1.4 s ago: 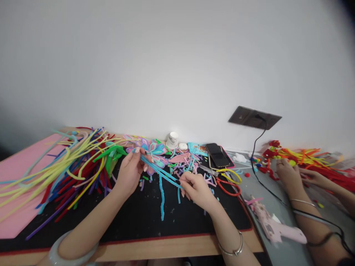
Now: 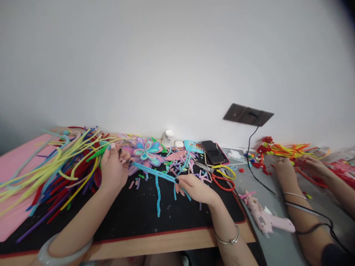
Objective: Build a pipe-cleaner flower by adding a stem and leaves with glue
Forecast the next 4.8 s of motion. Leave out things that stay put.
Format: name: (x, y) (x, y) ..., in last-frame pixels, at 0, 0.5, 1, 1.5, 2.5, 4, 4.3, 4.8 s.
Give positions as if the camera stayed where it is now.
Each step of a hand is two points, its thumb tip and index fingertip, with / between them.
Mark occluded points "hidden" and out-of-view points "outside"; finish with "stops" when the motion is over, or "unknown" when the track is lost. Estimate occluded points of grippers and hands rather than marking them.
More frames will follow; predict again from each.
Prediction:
bunch of light blue pipe cleaners: (155, 173) (157, 171) (153, 176) (151, 177) (155, 172) (167, 183) (170, 188) (177, 190)
left hand: (116, 144)/(120, 150) (119, 145)/(122, 152) (114, 142)/(117, 151) (113, 142)/(116, 149) (113, 142)/(116, 150) (145, 153)/(140, 162) (150, 158)/(145, 165) (175, 157)/(174, 163)
right hand: (180, 182)/(179, 194) (181, 177)/(179, 184) (183, 180)/(174, 180) (168, 187)/(170, 190) (180, 173)/(180, 181) (196, 164)/(197, 168) (192, 166)/(191, 169) (182, 153)/(179, 157)

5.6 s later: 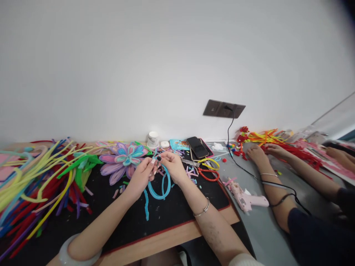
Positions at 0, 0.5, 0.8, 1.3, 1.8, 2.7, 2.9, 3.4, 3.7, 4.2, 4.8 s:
bunch of light blue pipe cleaners: (160, 192) (157, 193) (157, 193) (155, 190) (144, 163) (146, 161) (149, 186) (138, 204) (138, 206) (130, 207) (129, 205)
left hand: (157, 159)/(156, 167) (156, 162)/(157, 169) (156, 162)/(156, 170) (142, 152)/(143, 160) (104, 147)/(105, 152) (106, 152)/(103, 155) (123, 156)/(124, 158) (153, 173)/(150, 178) (154, 174)/(148, 179) (155, 177)/(149, 182) (158, 181)/(152, 182)
right hand: (158, 159)/(159, 158) (158, 160)/(158, 159) (157, 162)/(156, 158) (161, 159)/(159, 156) (175, 150)/(175, 151) (182, 149)/(182, 150) (176, 158)/(177, 158) (153, 178)/(159, 174) (151, 178)/(159, 174) (148, 182)/(150, 175) (148, 180)/(154, 181)

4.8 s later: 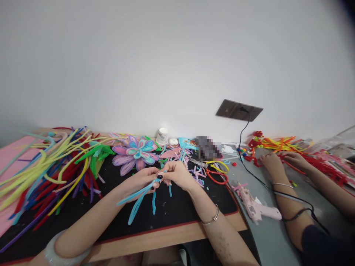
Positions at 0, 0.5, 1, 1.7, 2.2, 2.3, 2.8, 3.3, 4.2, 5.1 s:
bunch of light blue pipe cleaners: (139, 197) (143, 194) (162, 163) (162, 160) (152, 159) (149, 160) (138, 172) (140, 203) (143, 196) (147, 183)
left hand: (168, 177)/(161, 178) (165, 171)/(157, 176) (150, 156)/(152, 172) (143, 154)/(140, 161) (138, 149)/(140, 152) (135, 148)/(138, 151) (134, 146)/(132, 151) (161, 171)/(163, 160) (162, 171)/(165, 166) (163, 169)/(160, 177)
right hand: (158, 175)/(163, 177) (159, 170)/(164, 174) (176, 157)/(181, 162) (176, 158)/(182, 161) (166, 165)/(172, 166) (163, 169)/(169, 169) (151, 181)/(156, 180) (160, 175)/(157, 172) (164, 169)/(170, 177) (164, 167)/(169, 172)

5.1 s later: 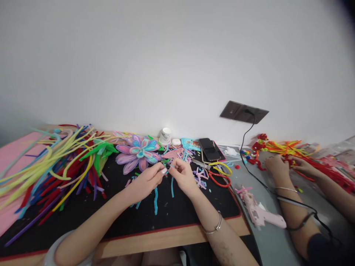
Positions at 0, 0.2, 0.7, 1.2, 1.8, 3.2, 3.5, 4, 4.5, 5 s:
bunch of light blue pipe cleaners: (150, 183) (151, 181) (144, 191) (144, 195) (153, 183) (148, 186) (146, 190) (152, 183) (149, 191) (152, 183)
left hand: (167, 170)/(163, 177) (165, 169)/(161, 176) (164, 168)/(157, 175) (168, 172)/(161, 178) (167, 173)/(163, 178) (163, 166)/(156, 173) (165, 169)/(158, 176) (164, 172)/(161, 180) (164, 169)/(159, 176) (166, 171)/(160, 180)
right hand: (167, 167)/(173, 172) (168, 166)/(175, 171) (168, 173)/(170, 169) (167, 170)/(170, 174) (167, 166)/(175, 171) (166, 172)/(166, 168) (167, 172)/(165, 178) (167, 171)/(174, 176) (166, 171)/(165, 171) (166, 169)/(175, 176)

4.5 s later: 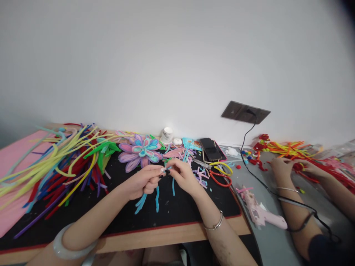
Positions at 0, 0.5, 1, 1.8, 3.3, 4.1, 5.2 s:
bunch of light blue pipe cleaners: (150, 188) (153, 181) (150, 187) (152, 178) (154, 169) (158, 163) (164, 165)
left hand: (166, 168)/(160, 174) (167, 169)/(162, 178) (166, 167)/(161, 174) (166, 167)/(160, 177) (160, 158)/(158, 167) (157, 157)/(157, 158) (155, 160)/(153, 161)
right hand: (167, 169)/(166, 169) (167, 168)/(176, 175) (166, 171)/(167, 171) (167, 166)/(173, 175) (170, 160)/(171, 170) (166, 167)/(163, 172) (172, 165)/(168, 163)

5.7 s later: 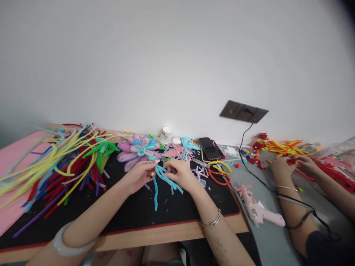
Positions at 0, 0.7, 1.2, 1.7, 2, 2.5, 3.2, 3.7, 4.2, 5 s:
bunch of light blue pipe cleaners: (167, 179) (170, 170) (167, 161) (173, 174) (173, 162) (175, 162) (177, 171) (178, 162) (174, 167) (178, 163)
left hand: (160, 163)/(156, 168) (162, 163)/(160, 175) (158, 158)/(154, 168) (164, 174)/(158, 178) (165, 166)/(161, 177) (164, 165)/(160, 176) (166, 173)/(161, 180) (167, 167)/(163, 177) (164, 166)/(160, 180) (165, 169)/(163, 179)
right hand: (165, 173)/(164, 172) (163, 163)/(165, 176) (169, 161)/(166, 164) (160, 178)/(164, 181) (166, 163)/(173, 175) (168, 162)/(171, 174) (161, 175)/(166, 181) (168, 162)/(176, 174) (167, 167)/(173, 178) (170, 161)/(177, 174)

